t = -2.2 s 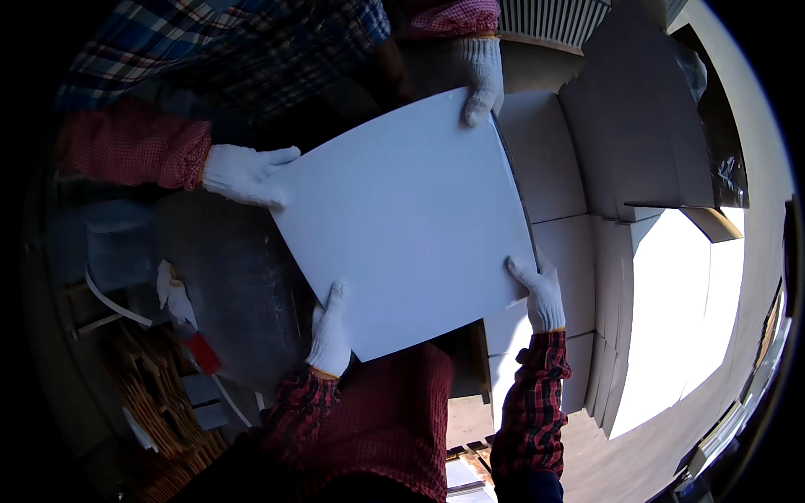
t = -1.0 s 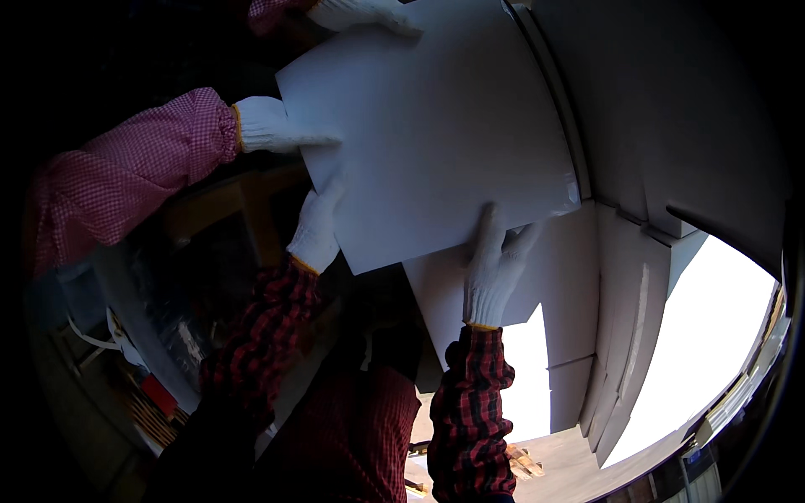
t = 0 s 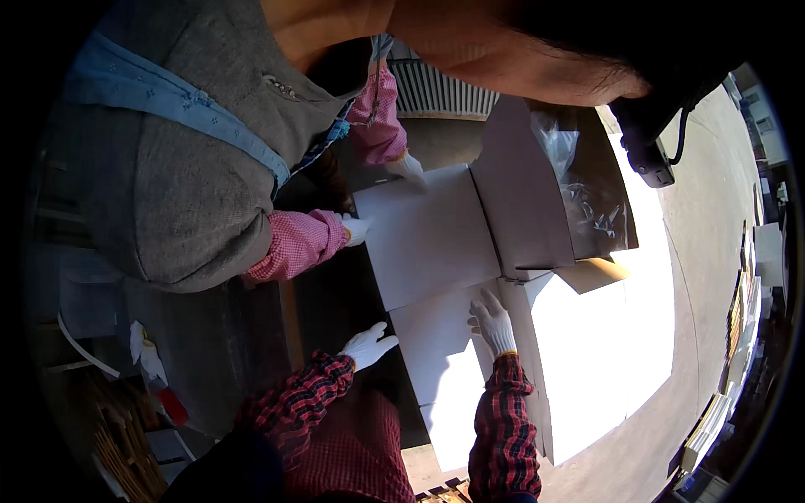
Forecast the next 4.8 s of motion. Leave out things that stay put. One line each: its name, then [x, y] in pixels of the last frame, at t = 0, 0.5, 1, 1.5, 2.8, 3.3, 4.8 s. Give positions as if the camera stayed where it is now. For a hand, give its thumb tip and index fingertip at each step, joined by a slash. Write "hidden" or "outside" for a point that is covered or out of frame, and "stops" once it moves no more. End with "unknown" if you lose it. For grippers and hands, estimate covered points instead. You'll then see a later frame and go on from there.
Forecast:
left hand: [395, 339]/[381, 323] [371, 405]/[367, 383] [276, 468]/[280, 452] outside/[229, 493] [124, 404]/[125, 400] [113, 359]/[109, 353] [114, 360]/[108, 353]
right hand: [475, 303]/[483, 292] [528, 369]/[535, 351] unknown

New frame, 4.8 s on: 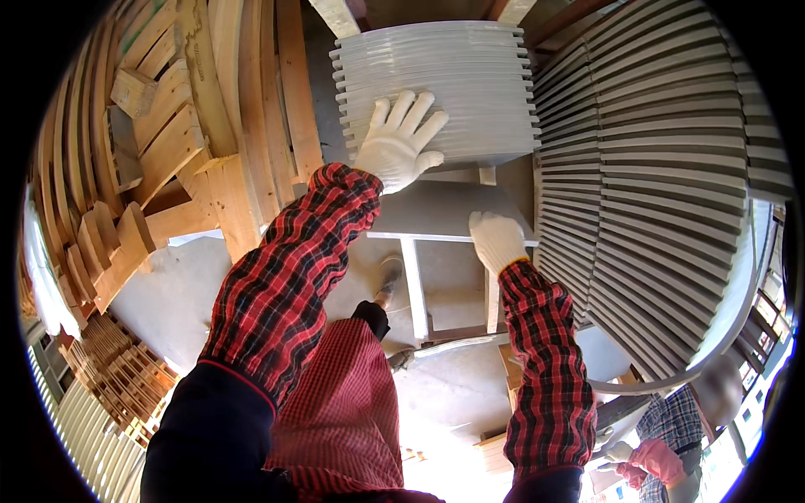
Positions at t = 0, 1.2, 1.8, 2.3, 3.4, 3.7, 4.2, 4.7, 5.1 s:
gray square stone tile: [440, 211] [463, 486] [515, 433] [513, 409] [533, 429] stops
red tape dispenser: [556, 474] [556, 474] [556, 474] [556, 474] [624, 460] [643, 411] [639, 417] stops
loose white work glove: hidden [588, 447] [588, 447] [588, 447] [588, 447] [588, 447] [611, 429] [573, 467] [574, 428]
left hand: [438, 155]/[442, 114] [465, 440]/[464, 429] [524, 419]/[516, 407] [527, 403]/[516, 394] [545, 426]/[533, 415] [548, 431]/[536, 419] [548, 431]/[534, 417] [540, 430]/[527, 417] [515, 435]/[504, 424]
right hand: [480, 230]/[483, 226] outside [513, 458]/[514, 449] [551, 466]/[561, 466] [621, 458]/[626, 447] [647, 410]/[651, 403] [611, 431]/[623, 421] [575, 478]/[581, 471] [558, 436]/[579, 430]

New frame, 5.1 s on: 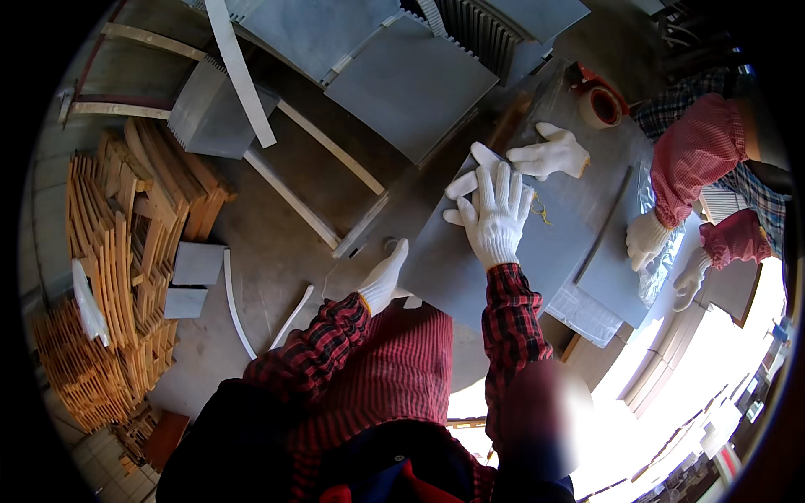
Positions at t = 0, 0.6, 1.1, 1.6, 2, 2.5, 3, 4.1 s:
gray square stone tile: [488, 245] [499, 241] [486, 242] [494, 232] [486, 232] [491, 230] [489, 226] [492, 243]
loose white work glove: [488, 179] [432, 282] [532, 201] [509, 301] [443, 283] [479, 297] [522, 274] [575, 158]
left hand: [402, 242]/[414, 253] [374, 234]/[412, 239] [410, 255]/[401, 251] [416, 254]/[405, 248] [403, 246]/[397, 241] [411, 243]/[397, 241] [407, 236]/[403, 237] [429, 232]/[432, 228]
right hand: [466, 201]/[484, 170] [408, 318]/[411, 287] [525, 223]/[532, 193] [493, 325]/[506, 304] [433, 313]/[438, 284] [465, 322]/[475, 299] [513, 298]/[521, 276] [541, 311]/[555, 312]

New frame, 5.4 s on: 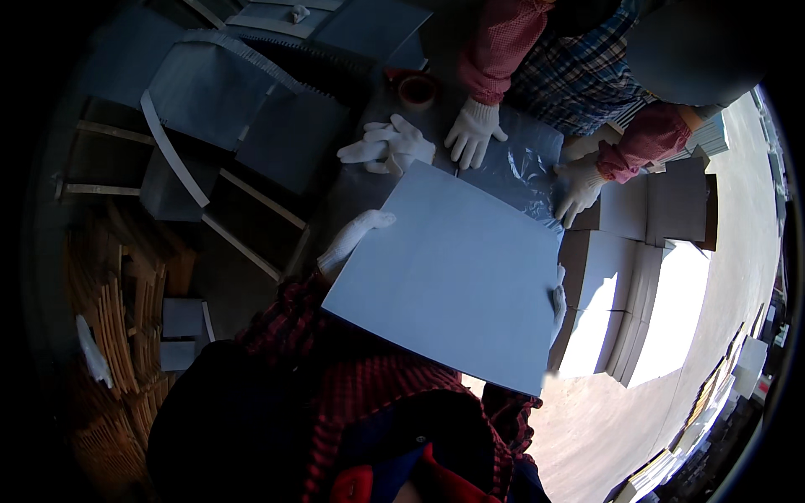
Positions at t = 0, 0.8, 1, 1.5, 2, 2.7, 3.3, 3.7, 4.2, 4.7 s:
gray square stone tile: [450, 274] [513, 207] [508, 206] [490, 195] stops
gray square stone tile: [292, 138] [292, 138] [292, 138] [292, 138] [292, 138] [292, 138] [292, 138] [285, 141] [250, 166] [265, 208]
left hand: [387, 216]/[409, 210] [464, 188]/[455, 188] [461, 184]/[450, 180] [436, 224]/[417, 211] [441, 222]/[427, 213] [310, 253]/[318, 252] [251, 172]/[250, 173] [263, 155]/[254, 162] [211, 205]/[218, 218] [225, 261]/[239, 265]
right hand: [542, 298]/[550, 283] [569, 218]/[559, 229] [568, 219]/[558, 225] [559, 222]/[568, 219] [534, 240]/[534, 246] [383, 213]/[387, 212] [317, 180]/[318, 185] [323, 155]/[332, 169] [312, 187]/[314, 200] [358, 239]/[356, 244]

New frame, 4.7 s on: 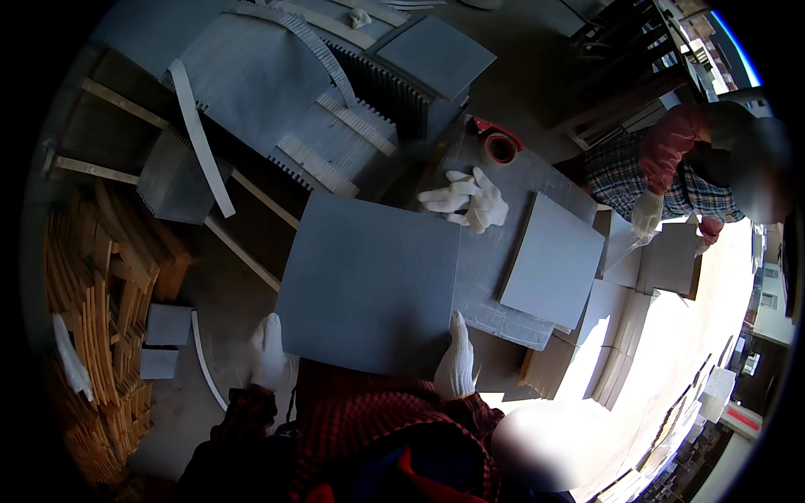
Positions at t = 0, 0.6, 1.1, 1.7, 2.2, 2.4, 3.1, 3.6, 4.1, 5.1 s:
gray square stone tile: [371, 283] [533, 318] [563, 270] [562, 279] [584, 294] stops
left hand: [271, 315]/[288, 319] [463, 335]/[446, 340] [503, 319]/[484, 302] [495, 319]/[489, 297] [490, 304]/[490, 295] [505, 367]/[500, 342] [295, 424]/[290, 409] [238, 380]/[235, 366] [194, 303]/[199, 293] [161, 214]/[169, 223]
right hand: [460, 316]/[442, 311] [581, 355]/[564, 346] [601, 295]/[585, 295] [581, 320]/[575, 315] [571, 329]/[578, 307] [550, 336]/[556, 318] [451, 397]/[447, 393] [344, 314]/[346, 308] [281, 306]/[282, 301] [232, 316]/[249, 315]

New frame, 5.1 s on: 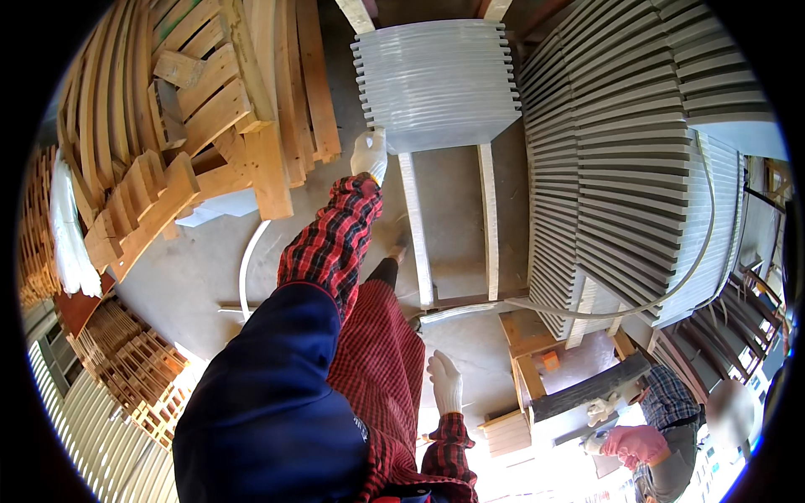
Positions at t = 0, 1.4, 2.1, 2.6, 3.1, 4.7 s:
loose white work glove: [602, 413] [602, 413] [602, 413] [602, 413] [605, 392] [553, 401]
gray square stone tile: [443, 136] [438, 199] [499, 419] [535, 409] [531, 405] [545, 415]
left hand: [381, 128]/[371, 135] [416, 202]/[402, 186] [486, 439]/[481, 421] [540, 383]/[528, 366] [537, 389]/[526, 372] [522, 392]/[519, 387]
right hand: [434, 360]/[437, 353] [424, 372]/[425, 363] [493, 429]/[480, 410] [533, 435]/[525, 427] [603, 392]/[618, 394] [549, 405]/[567, 401]

